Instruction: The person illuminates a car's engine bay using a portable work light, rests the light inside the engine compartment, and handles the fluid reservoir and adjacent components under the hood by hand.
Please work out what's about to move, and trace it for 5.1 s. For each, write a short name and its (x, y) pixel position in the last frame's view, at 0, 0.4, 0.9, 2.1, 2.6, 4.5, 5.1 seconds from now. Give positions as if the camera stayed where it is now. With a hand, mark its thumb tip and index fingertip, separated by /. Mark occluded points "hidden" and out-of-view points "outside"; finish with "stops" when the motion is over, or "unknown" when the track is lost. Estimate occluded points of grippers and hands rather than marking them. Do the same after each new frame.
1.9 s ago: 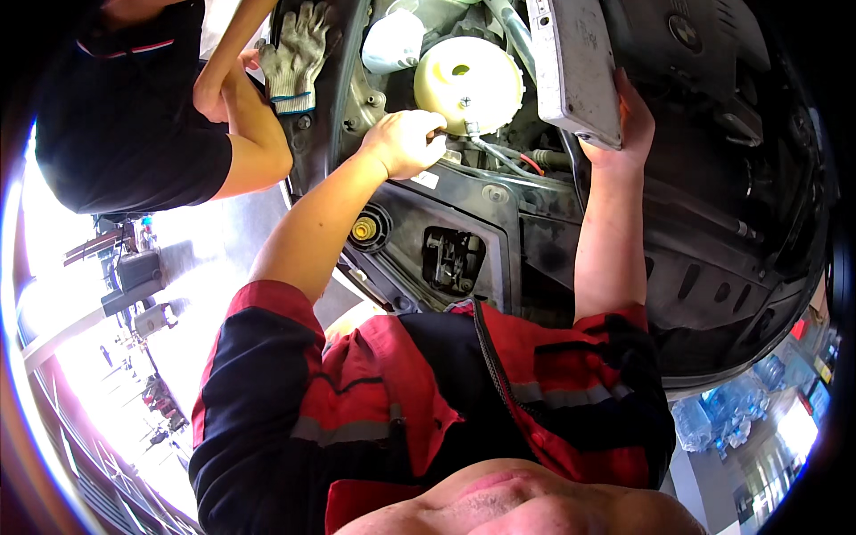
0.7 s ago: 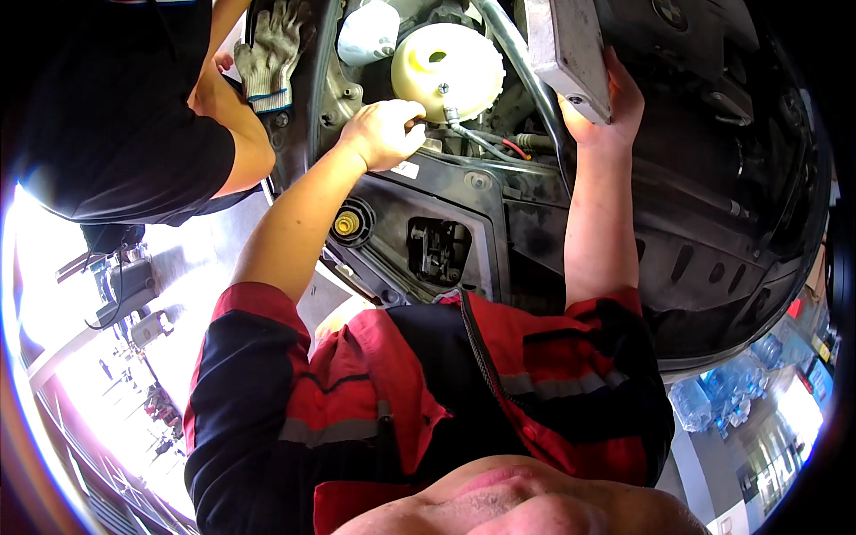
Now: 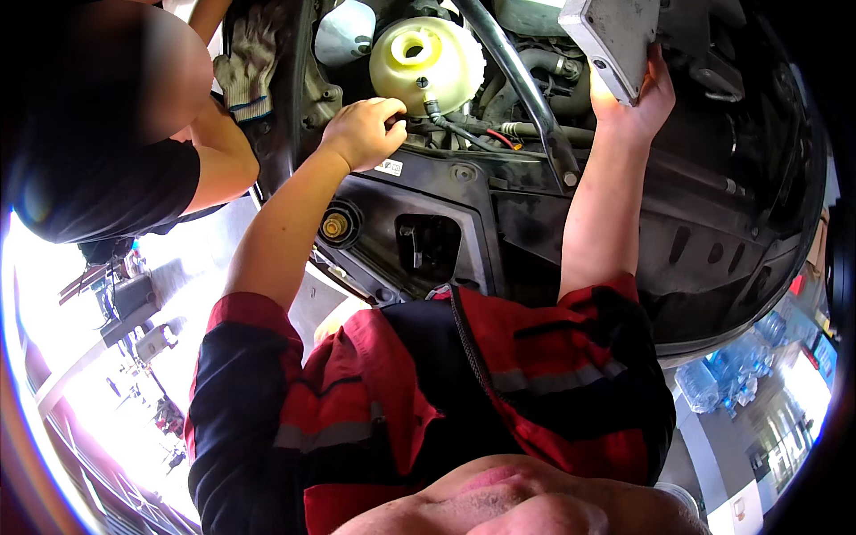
flat silver rectangular work light: (613, 29) (595, 31) (584, 36) (576, 35) (559, 35) (548, 40) (548, 41)
right hand: (656, 50)/(643, 20) (653, 41)/(627, 13) (647, 36)/(623, 7) (641, 37)/(615, 10) (621, 32)/(589, 9) (606, 30)/(573, 9) (604, 30)/(571, 11)

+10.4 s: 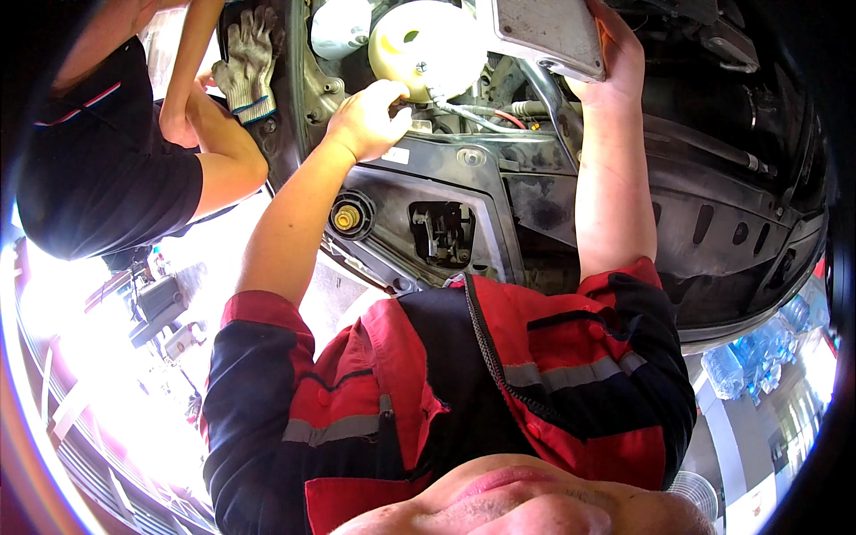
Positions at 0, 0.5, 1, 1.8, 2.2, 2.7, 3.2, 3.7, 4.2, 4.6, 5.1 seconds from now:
flat silver rectangular work light: (542, 21) (538, 22) outside (600, 198) (537, 244) (536, 270) (555, 286) (602, 225) (582, 96) (572, 76) (575, 69)
left hand: (407, 112)/(404, 96) (406, 112)/(403, 95) (421, 106)/(417, 95) (313, 199)/(304, 182) (355, 296)/(350, 291) (347, 273)/(344, 267) (323, 208)/(321, 200) (346, 90)/(319, 64) (354, 93)/(326, 64) stops
right hand: outside outside (613, 15)/outside (622, 250)/(600, 221) (570, 289)/(546, 261) (565, 316)/(545, 295) (565, 344)/(560, 319) (617, 297)/(612, 262) (601, 138)/(581, 106) (589, 107)/(573, 79) (602, 105)/(571, 82)

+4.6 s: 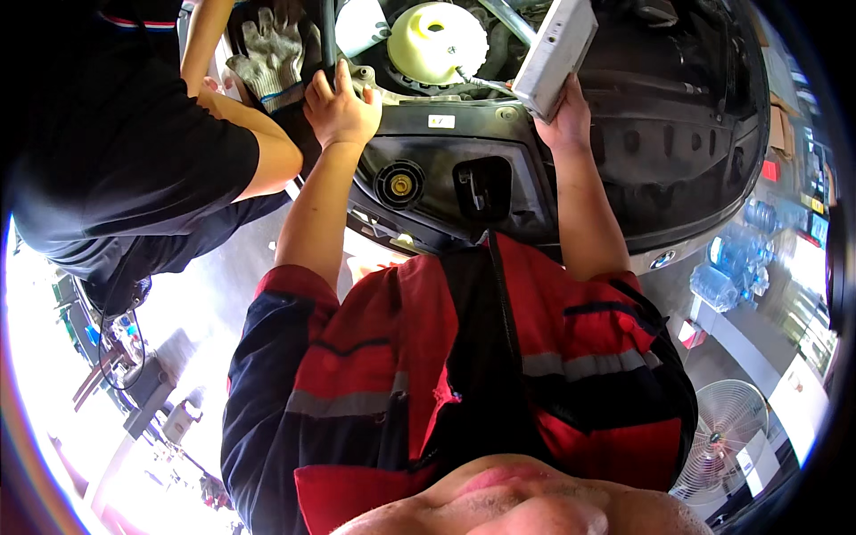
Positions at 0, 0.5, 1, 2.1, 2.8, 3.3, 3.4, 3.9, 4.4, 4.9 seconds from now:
flat silver rectangular work light: (555, 52) (555, 47) (579, 56) stops
left hand: (368, 89)/(342, 62) (371, 87)/(344, 59) (373, 87)/(354, 76) stops
right hand: (573, 72)/(555, 54) (580, 69)/(552, 57) (589, 71)/(560, 67) stops

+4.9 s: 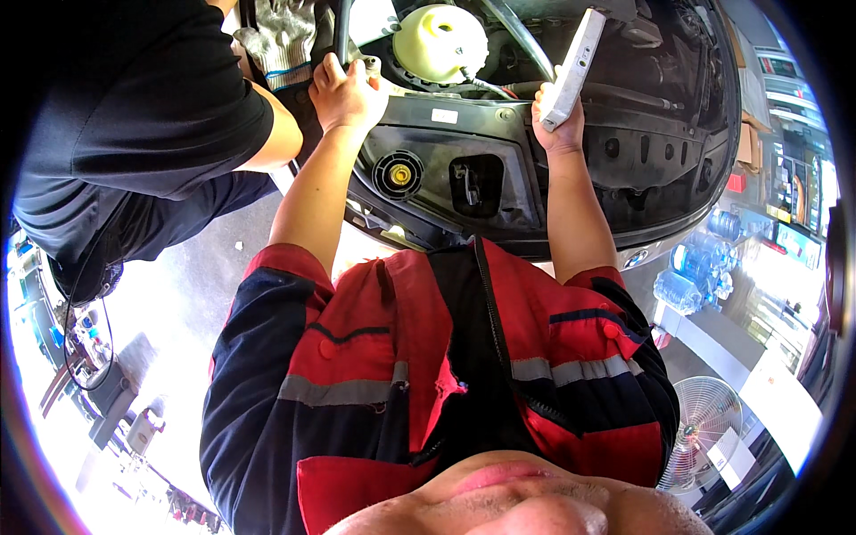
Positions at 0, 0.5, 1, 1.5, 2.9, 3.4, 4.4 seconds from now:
flat silver rectangular work light: (572, 68) (572, 68) (572, 69) (560, 64) (503, 62) stops
right hand: (582, 84)/(553, 77) (568, 84)/(553, 67) (583, 84)/(554, 77) (579, 83)/(555, 69) (529, 68)/(530, 71) (528, 75)/(540, 69) (640, 209)/(653, 226)

